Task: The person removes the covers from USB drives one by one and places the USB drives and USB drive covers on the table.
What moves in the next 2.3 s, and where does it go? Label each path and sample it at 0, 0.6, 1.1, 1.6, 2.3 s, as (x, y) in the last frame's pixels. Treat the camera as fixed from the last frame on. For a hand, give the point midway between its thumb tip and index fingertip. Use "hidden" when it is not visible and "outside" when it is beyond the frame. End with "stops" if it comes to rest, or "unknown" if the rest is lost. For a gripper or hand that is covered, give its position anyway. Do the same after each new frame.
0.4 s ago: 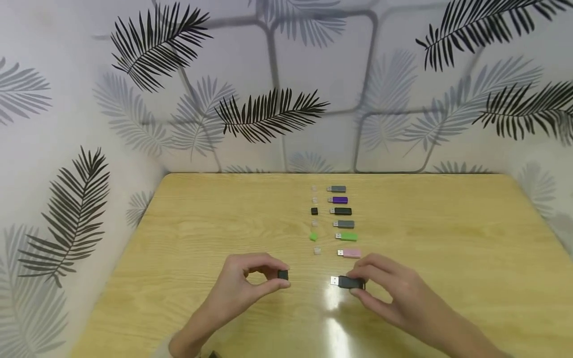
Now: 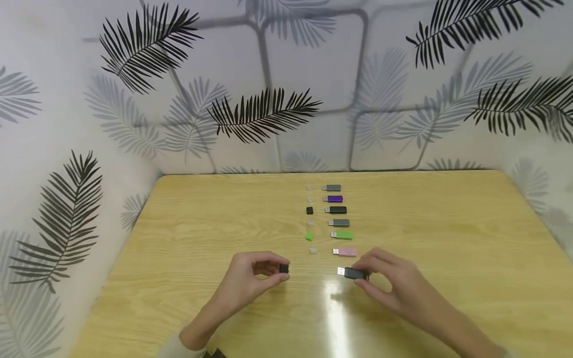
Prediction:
dark gray USB drive cover: (284, 268) (300, 267) (307, 262) (310, 263) (311, 265)
left hand: (291, 265) (304, 263) (310, 259) stops

